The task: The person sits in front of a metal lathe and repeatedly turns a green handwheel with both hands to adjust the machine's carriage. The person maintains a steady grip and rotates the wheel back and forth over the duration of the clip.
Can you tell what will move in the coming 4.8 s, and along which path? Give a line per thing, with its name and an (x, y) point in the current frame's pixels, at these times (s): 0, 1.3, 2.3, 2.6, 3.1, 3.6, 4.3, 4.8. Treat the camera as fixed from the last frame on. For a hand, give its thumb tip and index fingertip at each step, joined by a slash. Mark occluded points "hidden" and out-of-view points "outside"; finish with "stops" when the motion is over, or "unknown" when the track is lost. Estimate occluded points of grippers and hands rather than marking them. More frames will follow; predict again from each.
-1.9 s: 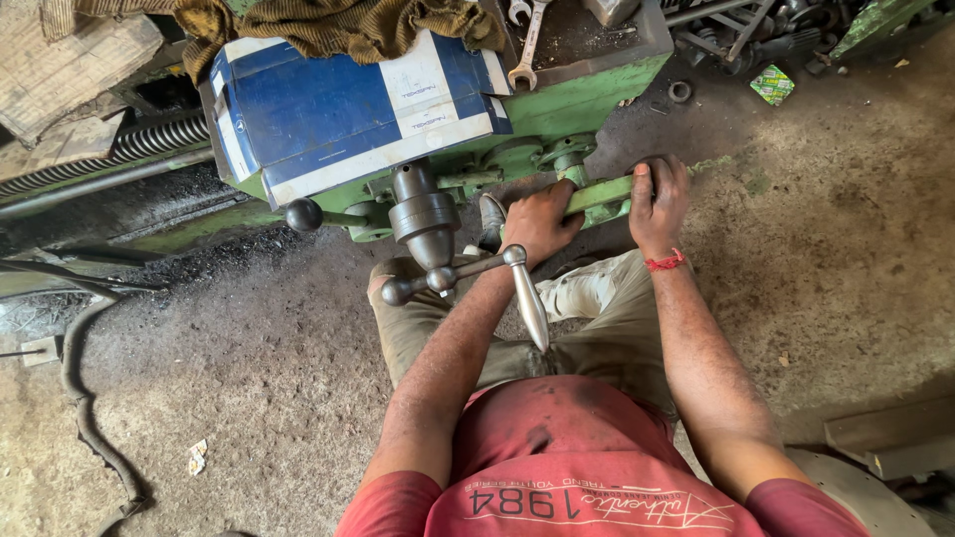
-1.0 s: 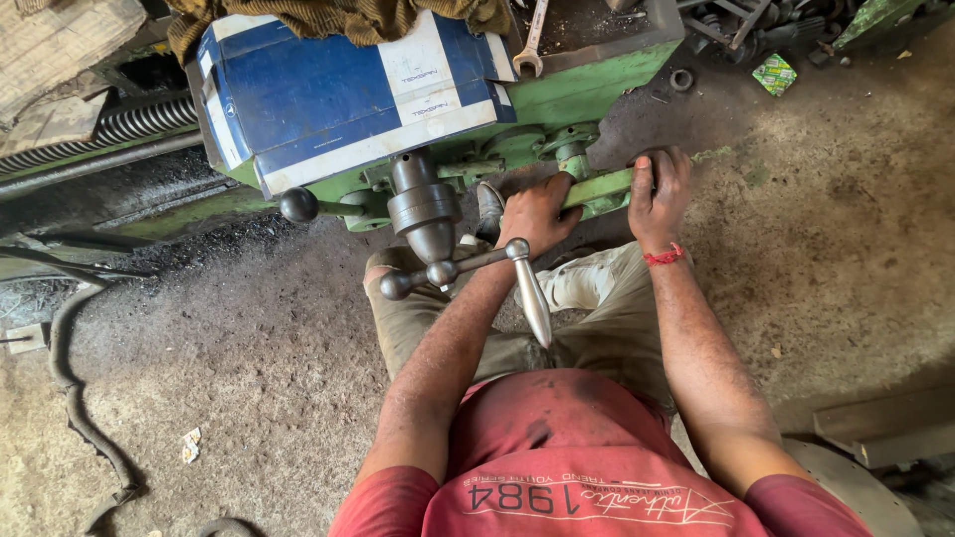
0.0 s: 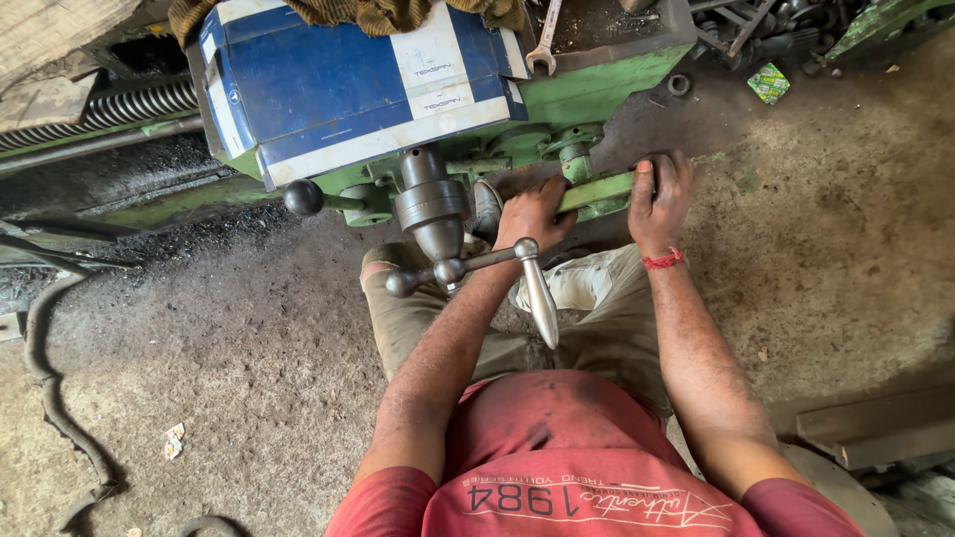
left hand: (572, 215)/(563, 187) (554, 217)/(545, 196) (538, 223)/(524, 197) (536, 223)/(524, 199) (556, 217)/(550, 187) (599, 204)/(593, 176) (591, 208)/(578, 183) (597, 199)/(587, 176)
right hand: (641, 162)/(638, 170) (630, 164)/(631, 170) (625, 164)/(630, 171) (624, 164)/(629, 168) (621, 164)/(627, 167) (619, 165)/(626, 166) (607, 168)/(619, 170) (657, 153)/(664, 148)

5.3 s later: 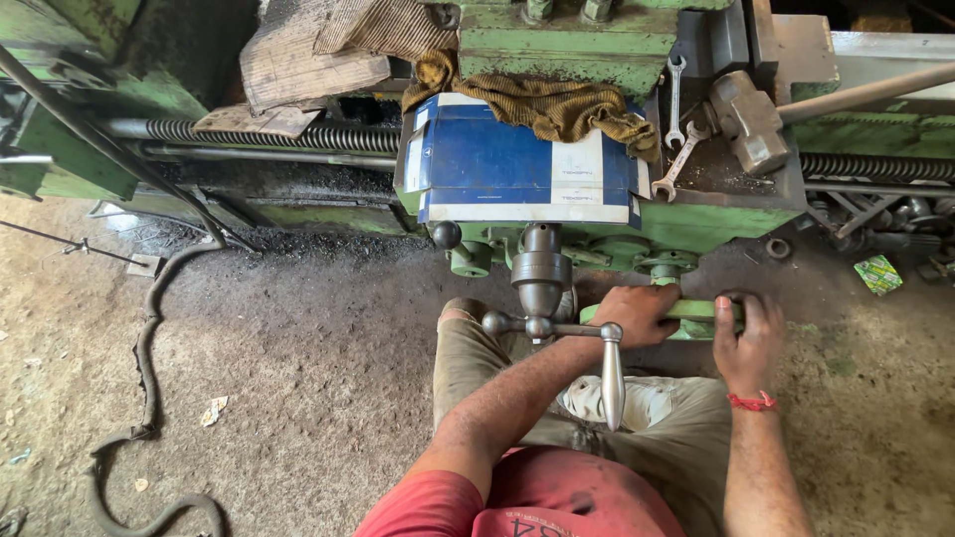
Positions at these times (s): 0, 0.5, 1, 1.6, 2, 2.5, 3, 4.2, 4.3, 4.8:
green handwheel: (680, 316) (672, 319) (670, 322) (673, 325) (670, 325) stops
left hand: (676, 324)/(668, 301) (667, 329)/(657, 306) (660, 332)/(652, 306) (657, 334)/(648, 306) (653, 334)/(645, 308) (647, 335)/(643, 309) (643, 335)/(638, 309) (634, 333)/(632, 309) stops
right hand: (720, 301)/(727, 299) (713, 302)/(724, 303) (707, 307)/(718, 307) (707, 309)/(718, 309) (704, 310)/(715, 311) (697, 311)/(710, 312) (694, 312)/(706, 313) (687, 310)/(700, 310) stops

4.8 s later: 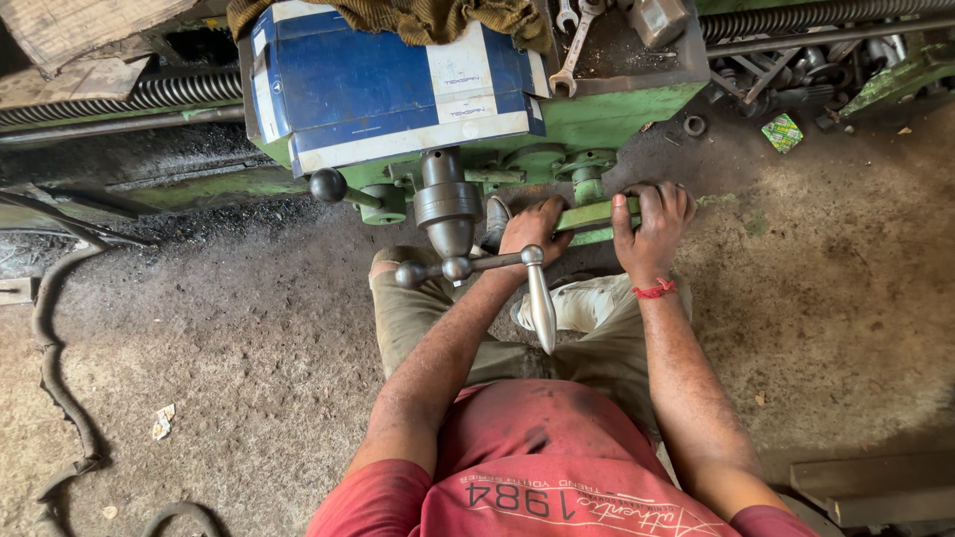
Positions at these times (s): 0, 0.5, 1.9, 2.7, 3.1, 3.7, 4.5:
left hand: (569, 235)/(561, 209) (565, 234)/(557, 210) (558, 239)/(549, 218) stops

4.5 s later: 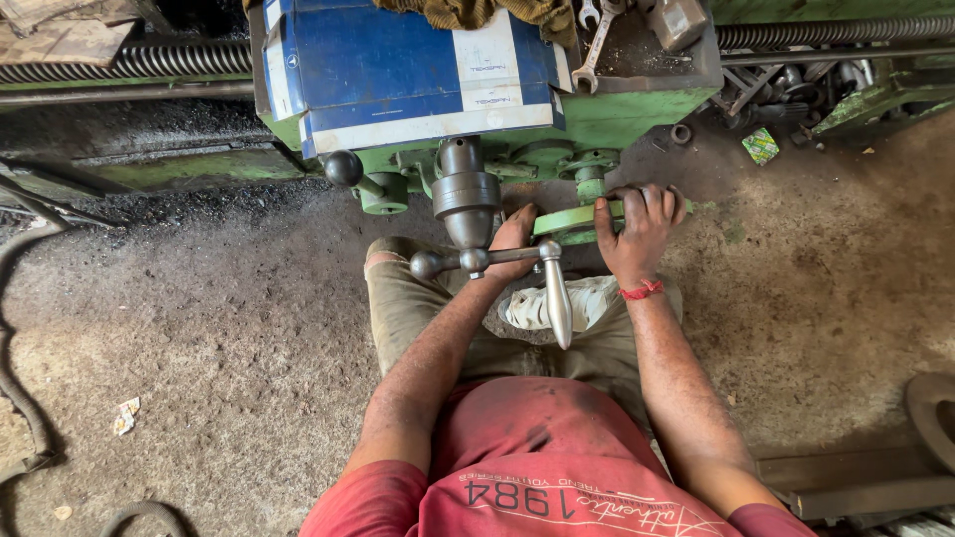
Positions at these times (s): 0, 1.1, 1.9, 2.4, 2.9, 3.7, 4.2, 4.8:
green handwheel: (600, 221) (593, 217) (570, 226) stops
left hand: (549, 236)/(538, 219) (535, 240)/(527, 215) (550, 236)/(551, 196) (555, 226)/(558, 204) (554, 231)/(553, 213) (553, 230)/(553, 215) (549, 225)/(549, 215) (545, 228)/(544, 216)
right hand: (600, 199)/(617, 200) (579, 200)/(598, 200) (551, 207)/(571, 181) (553, 209)/(566, 187) (550, 217)/(558, 197) (551, 218)/(560, 199) (548, 218)/(556, 199) (543, 218)/(552, 200)

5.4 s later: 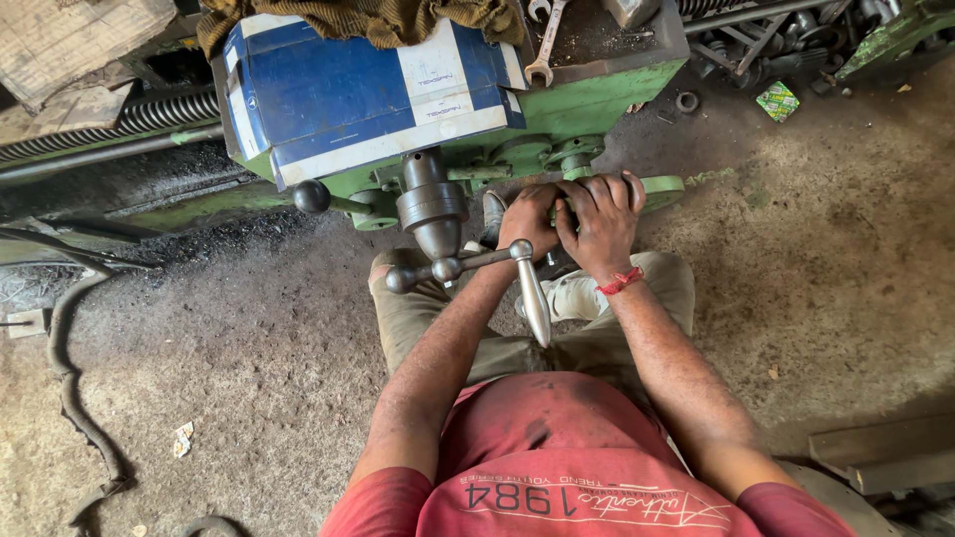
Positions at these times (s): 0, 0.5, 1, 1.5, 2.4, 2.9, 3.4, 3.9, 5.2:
left hand: (561, 208)/(559, 196) (559, 209)/(559, 194) (559, 207)/(559, 190) (547, 227)/(540, 209) (622, 196)/(624, 165) (627, 182)/(622, 176) (632, 192)/(615, 175) (598, 205)/(587, 179) (569, 216)/(554, 197)
right hand: (559, 200)/(563, 181) (557, 200)/(561, 182) (556, 199)/(561, 182) (560, 199)/(565, 188) (545, 207)/(549, 183) (542, 218)/(536, 184) (676, 179)/(678, 170) (607, 165)/(618, 171) (576, 181)/(588, 182)

